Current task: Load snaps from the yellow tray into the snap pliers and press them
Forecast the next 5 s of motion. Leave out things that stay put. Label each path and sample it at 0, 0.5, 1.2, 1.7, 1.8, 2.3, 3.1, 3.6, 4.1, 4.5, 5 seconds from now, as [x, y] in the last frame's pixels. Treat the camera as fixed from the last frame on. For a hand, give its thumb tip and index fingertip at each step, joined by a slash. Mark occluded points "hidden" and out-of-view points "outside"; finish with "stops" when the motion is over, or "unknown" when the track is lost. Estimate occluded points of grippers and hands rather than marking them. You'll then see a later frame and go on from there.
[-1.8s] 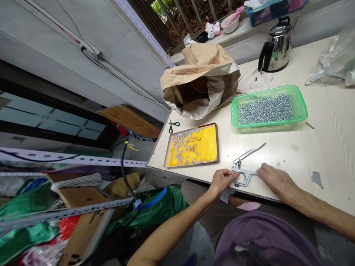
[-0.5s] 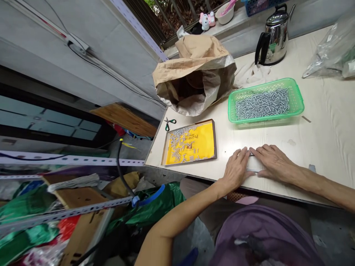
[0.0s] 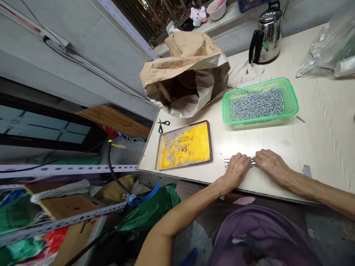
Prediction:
silver metal snap pliers: [251, 163] [239, 165] [232, 173] [238, 168] [238, 168] [239, 166] [239, 168] [239, 168] [248, 166] [249, 166] [238, 165]
left hand: [251, 164]/[250, 161] [263, 180]/[265, 169] [188, 154]/[190, 156] [200, 154]/[203, 155] [204, 154]/[207, 155] [226, 170]/[226, 173] [231, 175]/[231, 179] [232, 176]/[230, 181] [249, 172]/[249, 155] [249, 168]/[247, 166] [263, 186]/[260, 170]
right hand: [256, 160]/[255, 164] [253, 143]/[255, 145] [224, 162]/[224, 169] [250, 165]/[246, 165] [250, 172]/[246, 174] [257, 172]/[248, 171] [253, 171]/[248, 167] [252, 169]/[245, 151] [254, 170]/[247, 157] [258, 163]/[255, 168] [253, 145]/[255, 148]

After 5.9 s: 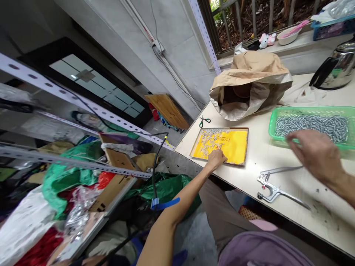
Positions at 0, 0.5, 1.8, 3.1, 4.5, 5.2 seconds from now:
silver metal snap pliers: [275, 188] [276, 187] [275, 190] [289, 181] [276, 183] [275, 183]
left hand: [224, 159]/[224, 159] [259, 187]/[257, 188] [262, 195]/[257, 198] [287, 190]/[286, 177] [221, 151]/[222, 152] [261, 185]/[259, 187]
right hand: [287, 145]/[282, 141] [290, 196]/[284, 198] [286, 197]/[282, 171] [292, 190]/[292, 178] [300, 174]/[292, 170] [298, 198]/[289, 198]

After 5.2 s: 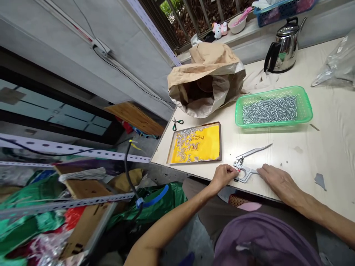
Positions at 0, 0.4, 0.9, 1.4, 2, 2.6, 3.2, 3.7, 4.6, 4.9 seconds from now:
silver metal snap pliers: [248, 168] [247, 169] [247, 170] [257, 169] [260, 165] [246, 170] [243, 169] [246, 168] stops
left hand: [237, 173]/[236, 175] [238, 176]/[237, 179] [237, 177]/[235, 182] [252, 173]/[257, 158] [257, 171]/[259, 161] [267, 201]/[269, 190] [196, 142]/[198, 145] [229, 167]/[228, 166] [238, 175]/[234, 175] [238, 177]/[233, 178]
right hand: [267, 175]/[260, 177] [263, 175]/[257, 169] [260, 173]/[256, 156] [263, 182]/[259, 164] [262, 173]/[261, 160] [238, 167]/[239, 171] [264, 120]/[259, 113] [257, 173]/[258, 177] [264, 177]/[258, 178] [264, 176]/[257, 178]

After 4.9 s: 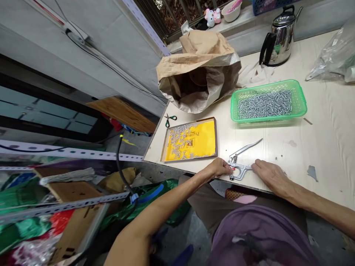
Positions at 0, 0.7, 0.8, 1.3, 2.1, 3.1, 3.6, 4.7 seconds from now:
silver metal snap pliers: [243, 165] [243, 167] [244, 167] [243, 167] [252, 160] [246, 157] [236, 169] [241, 165]
left hand: [234, 172]/[229, 173] [235, 176]/[232, 178] [235, 176]/[232, 178] [234, 176]/[230, 179] [254, 162]/[250, 160] [228, 168]/[232, 164] [191, 141]/[192, 143] [231, 173]/[229, 175]
right hand: [260, 170]/[253, 172] [254, 154]/[248, 153] [250, 156]/[247, 150] [251, 168]/[245, 150] [258, 159]/[258, 163] [229, 165]/[232, 169] [250, 119]/[245, 117] [255, 172]/[251, 176]

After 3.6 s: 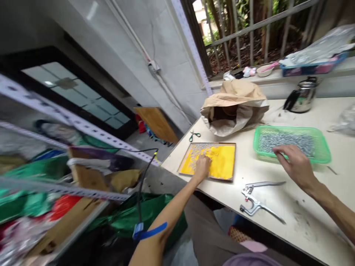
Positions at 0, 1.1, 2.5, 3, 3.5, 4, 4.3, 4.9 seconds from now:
silver metal snap pliers: [258, 201] [260, 199] [273, 198] [275, 197] [261, 199] [263, 197] [265, 200] [266, 200]
left hand: [210, 160]/[211, 162] [247, 205]/[244, 208] [272, 206]/[273, 191] [277, 207]/[278, 194] [296, 237]/[291, 215] [289, 230]/[289, 220] [215, 160]/[218, 159] [229, 175]/[229, 175]
right hand: [277, 154]/[271, 151] [274, 212]/[269, 215] [278, 202]/[275, 192] [279, 198]/[277, 184] [259, 197]/[258, 198] [247, 190]/[242, 193] [290, 159]/[282, 145] [275, 205]/[274, 210]

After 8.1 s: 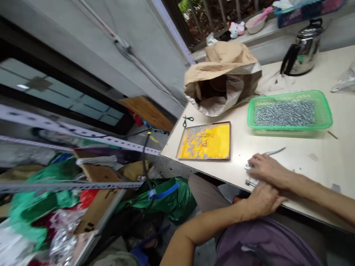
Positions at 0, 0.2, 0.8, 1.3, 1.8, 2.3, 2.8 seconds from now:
silver metal snap pliers: [257, 171] [257, 171] [259, 172] [262, 171] [262, 172] [261, 174] [265, 172]
right hand: [254, 169]/[254, 172] [242, 172]/[247, 177] [276, 154]/[265, 151] [276, 178]/[270, 180] [278, 179]/[271, 182] [269, 180]/[266, 156] [270, 178]/[269, 164]

